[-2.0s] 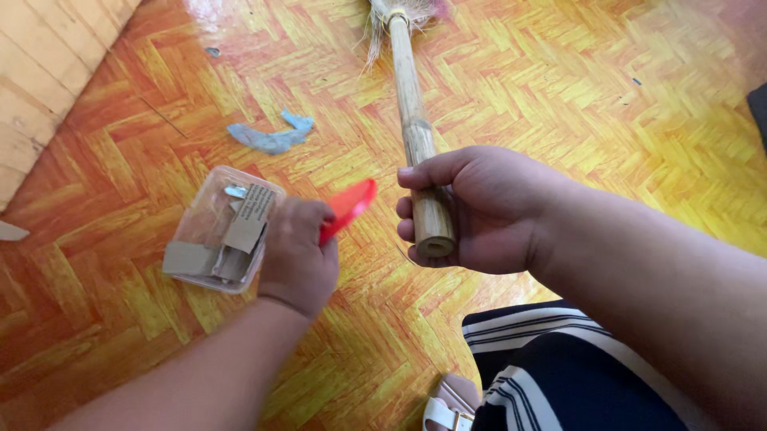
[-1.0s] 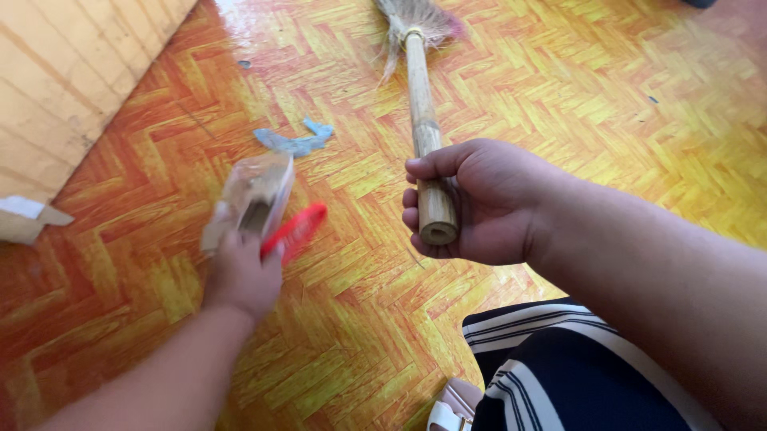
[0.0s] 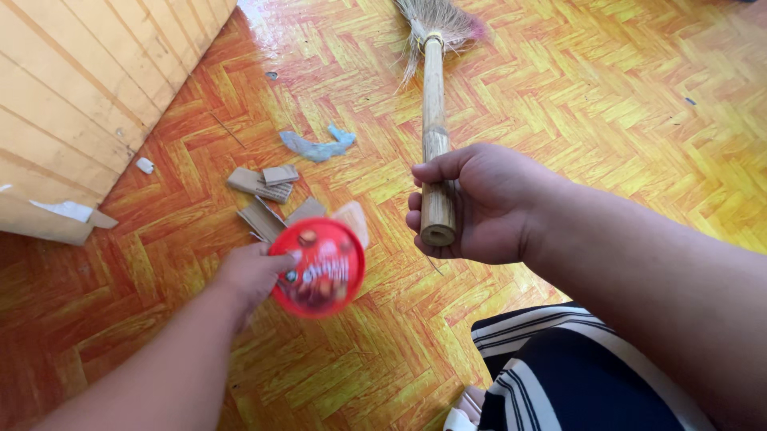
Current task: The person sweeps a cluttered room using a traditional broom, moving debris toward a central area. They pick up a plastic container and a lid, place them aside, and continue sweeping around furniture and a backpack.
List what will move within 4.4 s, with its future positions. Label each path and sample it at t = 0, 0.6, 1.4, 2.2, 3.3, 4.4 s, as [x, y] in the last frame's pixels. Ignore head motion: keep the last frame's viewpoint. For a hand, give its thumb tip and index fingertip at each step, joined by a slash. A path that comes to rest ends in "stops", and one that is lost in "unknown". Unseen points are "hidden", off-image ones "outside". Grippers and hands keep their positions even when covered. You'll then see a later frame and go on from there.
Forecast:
red choco balls lid: [315, 267] [307, 316] hidden hidden hidden hidden
clear plastic container: [336, 233] [310, 265] hidden hidden hidden hidden
printed corrugated cardboard piece with foil end: [258, 184] [258, 184] [258, 184] [258, 184] [258, 184] [387, 85]
left hand: [302, 253]/[300, 252] [287, 314]/[299, 305] unknown

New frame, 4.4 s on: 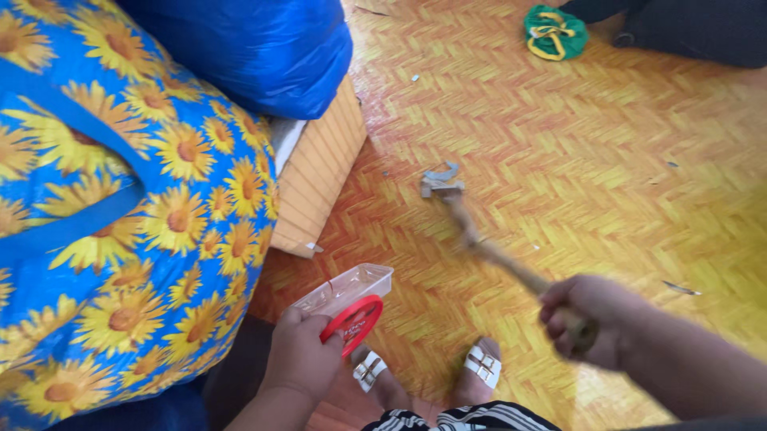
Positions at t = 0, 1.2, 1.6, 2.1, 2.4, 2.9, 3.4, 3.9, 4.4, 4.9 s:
bamboo-handled grass broom: [497, 257] [584, 140] [554, 121] [541, 147] [530, 145] [531, 151] [535, 161] stops
red choco balls lid: [351, 326] [399, 193] [411, 176] [452, 213] [448, 227] [434, 210] stops
clear plastic container: [344, 293] [389, 188] [413, 165] [447, 200] [459, 215] stops
brown cardboard piece with folded edges: [445, 190] [445, 190] [445, 190] [445, 190] [445, 190] [445, 190] [452, 170] [464, 226] stops
left hand: [338, 333]/[330, 321] [391, 197]/[385, 193] [403, 180]/[405, 174] [445, 214]/[445, 210] [441, 225]/[443, 225] [426, 198]/[424, 188] [454, 197]/[452, 180] [448, 207]/[446, 205] [453, 192]/[453, 188] [446, 168]/[454, 170]
right hand: [547, 298]/[554, 307] [575, 198]/[587, 194] [528, 176]/[535, 177] [526, 177]/[533, 177] [518, 170]/[523, 170] [522, 172]/[524, 174] [527, 182]/[529, 183] [523, 175]/[524, 177] [526, 182]/[527, 183] [523, 176]/[523, 177]

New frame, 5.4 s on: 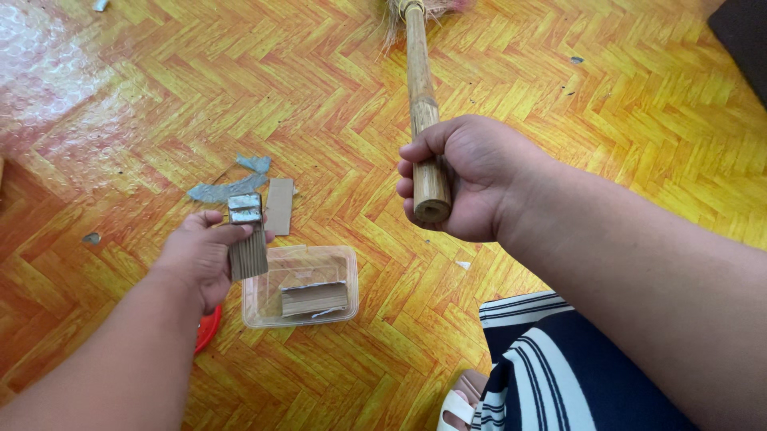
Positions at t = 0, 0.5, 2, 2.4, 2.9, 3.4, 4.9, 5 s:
bamboo-handled grass broom: [419, 81] [416, 81] [420, 62] [420, 64] [417, 68] [407, 69] [418, 77] [421, 78]
printed corrugated cardboard piece with foil end: [247, 236] [243, 229] [281, 96] [296, 71] [318, 87] [302, 95] [319, 90] [321, 92]
left hand: [247, 228]/[225, 212] [227, 210]/[248, 197] [279, 69]/[270, 3] [300, 13]/outside [316, 29]/outside [279, 19]/outside [298, 64]/outside [302, 67]/outside
right hand: [410, 148]/[411, 151] [401, 150]/[405, 152] [398, 131]/[397, 137] [397, 134]/[398, 139] [394, 137]/[394, 143] [385, 132]/[376, 142] [400, 145]/[398, 151] [400, 146]/[400, 150]

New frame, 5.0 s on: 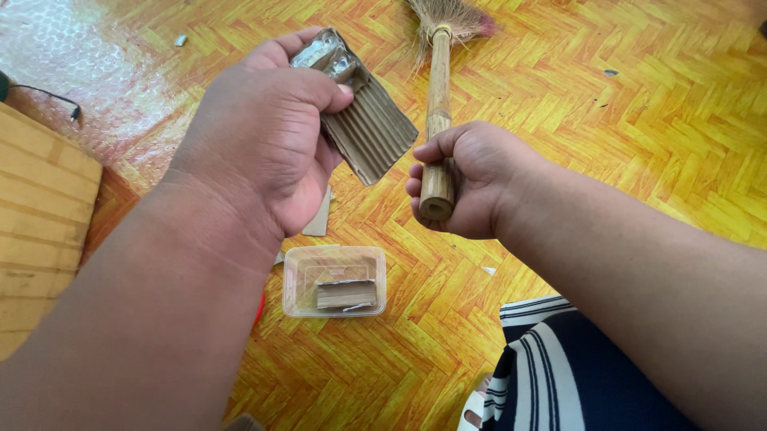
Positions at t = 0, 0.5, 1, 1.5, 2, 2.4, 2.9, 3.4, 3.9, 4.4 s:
bamboo-handled grass broom: [440, 93] [441, 91] [445, 98] [435, 110] [436, 122] [439, 133] [429, 129] [422, 110] [431, 125] [423, 118]
printed corrugated cardboard piece with foil end: [355, 105] [365, 114] [239, 174] [308, 271] [317, 273] stops
flat brown cardboard strip: [319, 215] [319, 215] [319, 215] [319, 215] [319, 215] [319, 215] [293, 204] [331, 282] [328, 288] [328, 288]
small foil-lined cardboard piece: [279, 256] [279, 256] [279, 256] [279, 256] [279, 256] [279, 256] [279, 256] [279, 256] [271, 236] [233, 212]
left hand: [342, 87]/[333, 30] [355, 104]/[341, 47] [236, 173]/[227, 167] [301, 268]/[303, 258] [307, 244]/[306, 237] [344, 234]/[330, 227] [307, 223]/[302, 220] [309, 287]/[308, 278] [285, 254]/[267, 251] [201, 224]/[211, 216]
right hand: [421, 151]/[422, 155] [428, 147]/[422, 154] [431, 151]/[431, 154] [429, 162]/[429, 166] [438, 175]/[438, 180] [443, 184]/[444, 189] [427, 180]/[428, 185] [413, 165]/[413, 170] [429, 175]/[427, 181] [418, 170]/[419, 175]

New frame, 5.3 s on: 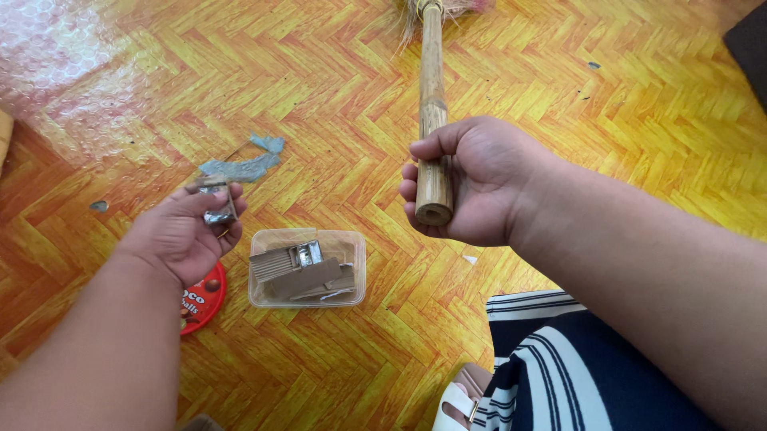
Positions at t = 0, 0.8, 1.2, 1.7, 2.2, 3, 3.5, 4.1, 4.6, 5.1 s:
bamboo-handled grass broom: [431, 81] [428, 87] [423, 90] [419, 106] [413, 100] [431, 97] outside hidden hidden hidden
red choco balls lid: [198, 296] [198, 296] [198, 296] [160, 291] [255, 275] [236, 258] hidden hidden hidden hidden
clear plastic container: [307, 268] [307, 268] [307, 268] [307, 268] [307, 268] [296, 235] [185, 182] hidden hidden hidden
small foil-lined cardboard piece: [216, 201] [311, 268] [323, 288] [323, 288] [323, 288] [316, 255] [145, 195] hidden hidden hidden
left hand: [223, 195]/[223, 182] [320, 268]/[318, 262] [213, 272]/[170, 260] [180, 297]/[93, 291] [256, 251]/[257, 250] [231, 238]/[233, 236] [57, 208]/[70, 216] unknown
right hand: [419, 145]/[417, 152] [418, 147]/[415, 154] [414, 149]/[413, 155] [420, 167]/[417, 174] [412, 163]/[409, 170] [429, 169]/[432, 166] [451, 78]/[456, 82] unknown

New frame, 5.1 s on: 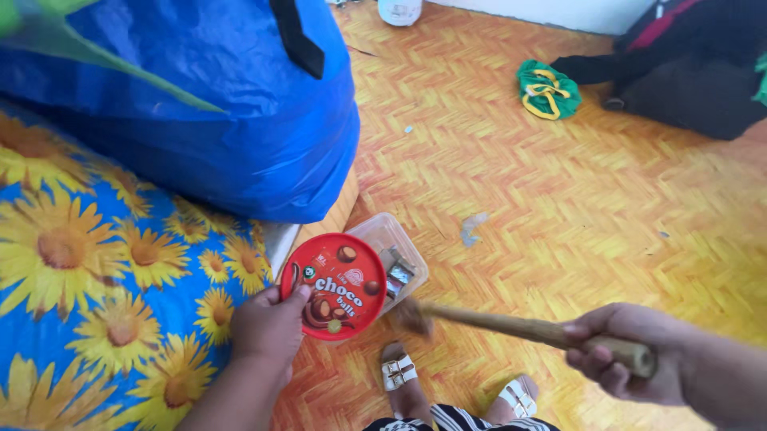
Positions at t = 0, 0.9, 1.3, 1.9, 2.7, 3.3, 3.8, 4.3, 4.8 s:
bamboo-handled grass broom: [497, 323] [699, 333] [584, 249] [765, 252] [709, 187] [616, 53] [547, 31] [568, 10] [544, 7]
red choco balls lid: [333, 286] [417, 223] [438, 179] [489, 135] [454, 65] [429, 24] [472, 6] [477, 24] [488, 48]
clear plastic container: [372, 266] [495, 201] [554, 125] [625, 64] outside outside outside outside outside
small foil-lined cardboard piece: [397, 279] [513, 218] [569, 143] [639, 79] outside outside outside outside outside
left hand: [304, 287]/[311, 288] [393, 216]/[394, 221] [409, 175]/[411, 181] [464, 132]/[458, 135] [431, 65]/[430, 71] [409, 25]/[407, 30] [458, 10]/[453, 19] [470, 32]/[462, 39] [489, 59]/[483, 66]
right hand: [575, 327]/[580, 342] outside [577, 267]/[583, 269] outside [725, 190]/[717, 196] [650, 88]/[650, 94] [565, 40]/[570, 42] [579, 7]/[585, 6] [580, 4]/[588, 3]

